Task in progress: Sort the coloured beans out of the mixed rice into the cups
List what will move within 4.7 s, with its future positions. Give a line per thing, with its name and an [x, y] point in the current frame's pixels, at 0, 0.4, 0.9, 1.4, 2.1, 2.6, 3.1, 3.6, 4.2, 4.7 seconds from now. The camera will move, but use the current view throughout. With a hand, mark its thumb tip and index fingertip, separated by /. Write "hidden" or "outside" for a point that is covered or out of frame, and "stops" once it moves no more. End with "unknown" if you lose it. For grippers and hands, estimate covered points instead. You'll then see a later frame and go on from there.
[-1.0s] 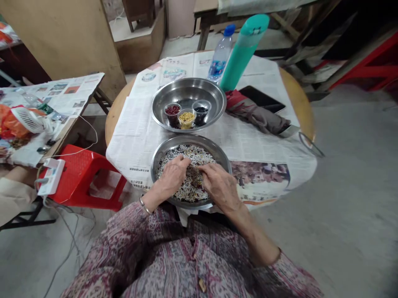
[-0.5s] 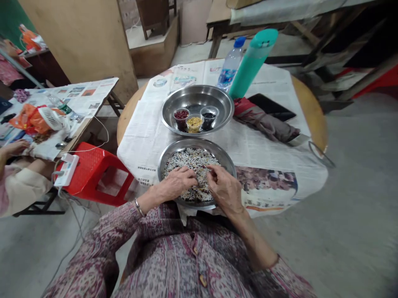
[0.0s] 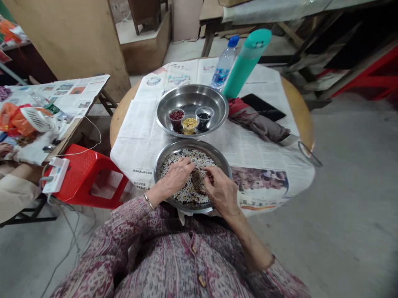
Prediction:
left hand: [188, 170]/[194, 171] [175, 174]/[180, 177] [177, 176]/[180, 177] [176, 173]/[179, 174] [178, 174]/[180, 175] [182, 178]/[182, 180] [182, 178]/[183, 181] [182, 175]/[186, 176] [187, 184]/[189, 178] [184, 185]/[185, 180]
right hand: [208, 177]/[202, 169] [205, 176]/[200, 173] [189, 173]/[184, 171] [189, 173]/[184, 172] [204, 176]/[198, 176] [205, 162]/[201, 159] [204, 162]/[200, 161] [207, 164]/[202, 165] [195, 167]/[191, 167] [190, 166]/[187, 168]

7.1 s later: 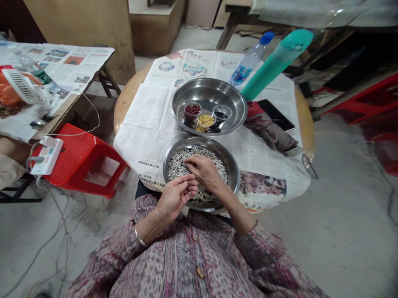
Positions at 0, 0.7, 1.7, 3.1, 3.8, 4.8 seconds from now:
left hand: [190, 182]/[193, 178] [191, 182]/[195, 178] [192, 182]/[195, 179] [193, 181]/[196, 178] [188, 171]/[198, 169] [206, 111]/[218, 109]
right hand: [187, 163]/[182, 164] [186, 162]/[182, 164] [181, 161]/[176, 161] [190, 167]/[189, 170] [205, 179]/[199, 176] [207, 181]/[201, 178]

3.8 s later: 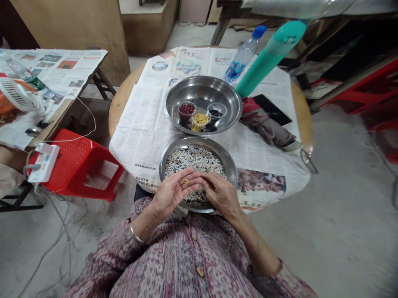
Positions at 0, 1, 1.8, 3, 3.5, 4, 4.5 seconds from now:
left hand: [184, 173]/[194, 171] [200, 111]/[212, 108] [187, 175]/[190, 175] [189, 174]/[193, 170] [190, 173]/[192, 171] [187, 170]/[190, 170] [196, 173]/[199, 174]
right hand: [202, 180]/[196, 177] [204, 182]/[198, 180] [216, 181]/[211, 177] [213, 182]/[207, 180] stops

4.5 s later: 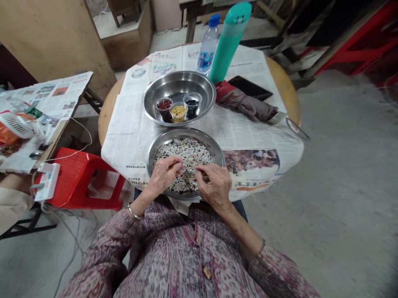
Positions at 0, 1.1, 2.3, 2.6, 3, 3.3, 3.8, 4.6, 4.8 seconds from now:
left hand: [181, 164]/[184, 165] [175, 161]/[177, 163] [177, 167]/[182, 167] [186, 172]/[189, 173] [196, 185]/[198, 189] [192, 179]/[192, 182] [192, 180]/[189, 180] [198, 184]/[200, 182] [201, 185]/[203, 179]
right hand: [198, 170]/[194, 170] [198, 170]/[194, 170] [204, 164]/[199, 164] stops

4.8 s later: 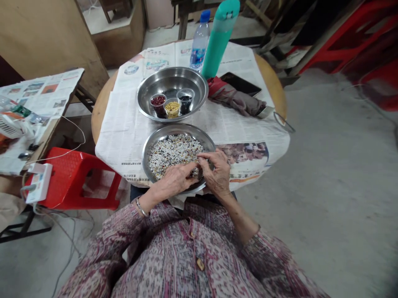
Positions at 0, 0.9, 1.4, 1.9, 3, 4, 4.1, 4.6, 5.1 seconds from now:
left hand: [196, 179]/[198, 173] [183, 163]/[183, 169] [180, 165]/[179, 170] [172, 162]/[176, 168] [173, 168]/[172, 170] [167, 164]/[167, 166] [168, 165]/[168, 166] [170, 165]/[171, 166] [172, 167]/[174, 168]
right hand: [200, 158]/[196, 158] [200, 158]/[196, 158] [197, 160]/[192, 161] [191, 158]/[187, 154] [190, 165]/[186, 169] [178, 164]/[170, 162] [181, 162]/[172, 159] [186, 165]/[180, 164] [183, 165]/[179, 165]

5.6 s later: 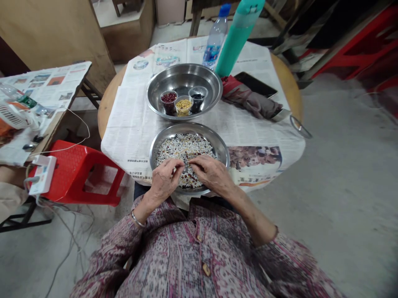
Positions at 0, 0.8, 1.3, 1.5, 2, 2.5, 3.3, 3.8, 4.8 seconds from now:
small bunch of yellow beans: hidden hidden hidden hidden [184, 163] [179, 159] [179, 104] hidden hidden
left hand: [183, 167]/[185, 168] [180, 166]/[183, 167] [182, 160]/[185, 161] [183, 160]/[185, 160] [186, 161]/[185, 160] [179, 154]/[180, 150] [180, 103]/[185, 101] unknown
right hand: [193, 165]/[187, 164] [195, 164]/[188, 164] [195, 161]/[189, 161] [191, 162]/[186, 161] [188, 161]/[183, 164] [193, 162]/[187, 161] [205, 161]/[199, 159] [206, 163]/[198, 160] [204, 162]/[199, 154]

